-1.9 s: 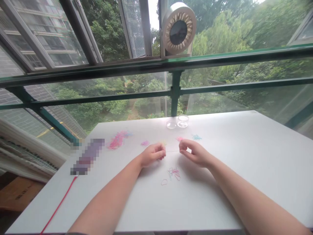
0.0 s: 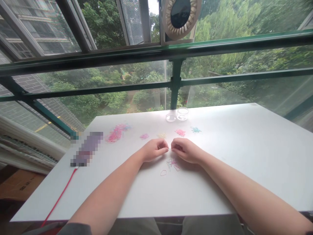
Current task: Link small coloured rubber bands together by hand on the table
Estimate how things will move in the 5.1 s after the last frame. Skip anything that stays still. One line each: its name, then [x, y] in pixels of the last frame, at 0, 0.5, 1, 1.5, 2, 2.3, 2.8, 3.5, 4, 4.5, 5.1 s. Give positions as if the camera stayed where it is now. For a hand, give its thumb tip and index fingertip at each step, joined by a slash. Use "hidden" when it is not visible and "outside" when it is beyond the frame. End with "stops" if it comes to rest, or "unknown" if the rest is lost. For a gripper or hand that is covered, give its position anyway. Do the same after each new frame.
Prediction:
small teal rubber band: [170, 148] [197, 128] [197, 129] hidden hidden hidden hidden hidden hidden hidden hidden
small purple rubber band: hidden hidden hidden hidden hidden [171, 160] [171, 155] [171, 153] [172, 152] [170, 150] [171, 149]
left hand: [168, 150]/[167, 151] [167, 150]/[166, 151] [166, 150]/[166, 152] [173, 173]/[176, 156] [172, 165]/[173, 162] [171, 162]/[171, 160] [167, 157]/[168, 157] [167, 155]/[168, 154] [167, 155]/[171, 152] [168, 150]/[168, 152] [168, 150]/[169, 151]
right hand: [175, 150]/[174, 152] [200, 128]/[199, 129] [199, 129]/[198, 130] [194, 129]/[195, 132] [177, 159]/[175, 156] [175, 159]/[174, 161] [178, 152]/[173, 155] [178, 153]/[177, 156] [178, 152]/[176, 155] [175, 152]/[174, 155] [174, 149]/[174, 151]

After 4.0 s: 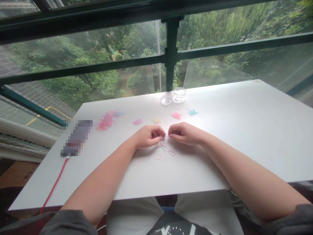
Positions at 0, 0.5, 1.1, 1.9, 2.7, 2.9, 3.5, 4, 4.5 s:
small purple rubber band: [166, 136] [165, 135] [165, 133] [165, 133] [165, 133] [168, 127] [165, 128] [161, 131] [138, 122]
left hand: [161, 140]/[165, 137] [162, 135]/[163, 136] [163, 134]/[163, 136] [162, 134]/[162, 134] [161, 134]/[160, 136] [159, 133]/[158, 135] [156, 132]/[155, 133] [152, 131]/[152, 133] [136, 124]/[137, 124]

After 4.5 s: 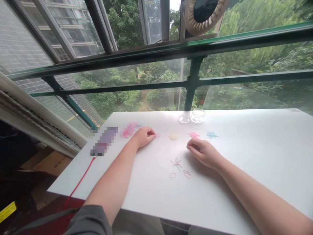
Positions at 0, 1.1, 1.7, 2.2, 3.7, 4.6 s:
small purple rubber band: hidden [178, 161] [181, 158] [182, 156] [182, 152] [184, 149]
left hand: [154, 136]/[154, 137] [170, 157]/[174, 154] [173, 159]/[180, 160] [182, 164]/[180, 161] [178, 152]/[177, 154] [179, 153]/[178, 154]
right hand: [189, 148]/[190, 151] [184, 162]/[180, 162] [185, 158]/[183, 160] [186, 156]/[186, 158] [189, 152]/[188, 153] [191, 147]/[192, 149]

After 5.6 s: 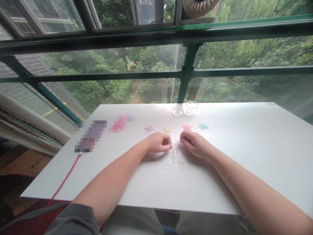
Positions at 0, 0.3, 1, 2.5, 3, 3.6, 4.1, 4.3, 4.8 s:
small purple rubber band: [176, 144] [173, 146] [174, 143] [148, 127] hidden hidden hidden hidden hidden
small pink rubber band: [178, 153] [178, 153] [178, 153] [178, 153] [178, 153] [176, 152] [177, 146] stops
left hand: [171, 149]/[169, 149] [168, 149]/[167, 149] [165, 145]/[162, 145] [145, 126]/[148, 126] [155, 130]/[159, 130] [166, 139]/[170, 140] [174, 148]/[175, 149] [173, 147]/[173, 148] [172, 145]/[171, 147]
right hand: [183, 141]/[183, 143] [182, 146]/[182, 148] [184, 143]/[184, 146] [183, 142]/[183, 145] [184, 152]/[178, 152] [182, 150]/[180, 152] [183, 148]/[182, 149] [183, 148]/[181, 148] [182, 149]/[179, 148]

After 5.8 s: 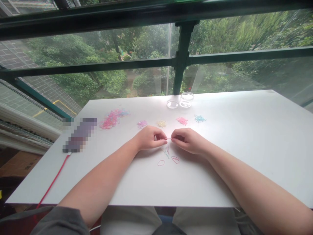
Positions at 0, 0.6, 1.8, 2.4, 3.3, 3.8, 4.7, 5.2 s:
small pink rubber band: [169, 138] [169, 139] [173, 131] [168, 136] stops
left hand: [166, 142]/[166, 141] [166, 140]/[167, 141] [160, 137]/[160, 139] [163, 137]/[164, 138] stops
right hand: [175, 141]/[174, 143] [170, 142]/[172, 144] [184, 125]/[187, 129] [173, 137]/[174, 138] [174, 136]/[174, 138] stops

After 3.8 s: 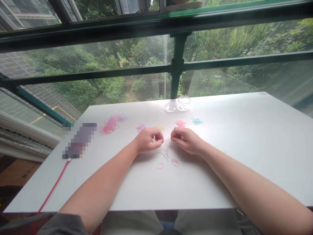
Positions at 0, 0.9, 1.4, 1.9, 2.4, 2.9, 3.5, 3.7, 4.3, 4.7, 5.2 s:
small pink rubber band: [167, 140] [167, 141] [167, 139] [169, 137] [167, 138] [167, 138] [183, 125] [182, 125] hidden hidden hidden
left hand: [161, 141]/[161, 142] [162, 141]/[162, 142] [162, 141]/[162, 142] [162, 139]/[162, 141] [163, 139]/[163, 140] [163, 139]/[164, 140] [162, 140]/[162, 142] [162, 140]/[163, 142] [162, 141]/[163, 142] [162, 143]/[165, 143] [161, 147]/[159, 148]
right hand: [175, 140]/[174, 141] [175, 141]/[174, 143] [174, 141]/[173, 142] [178, 136]/[177, 137] [173, 138]/[170, 136] [172, 138]/[171, 139] [186, 126]/[185, 127] [186, 124]/[184, 125] [193, 120]/[188, 121] [175, 145]/[170, 143] [172, 150]/[168, 152]

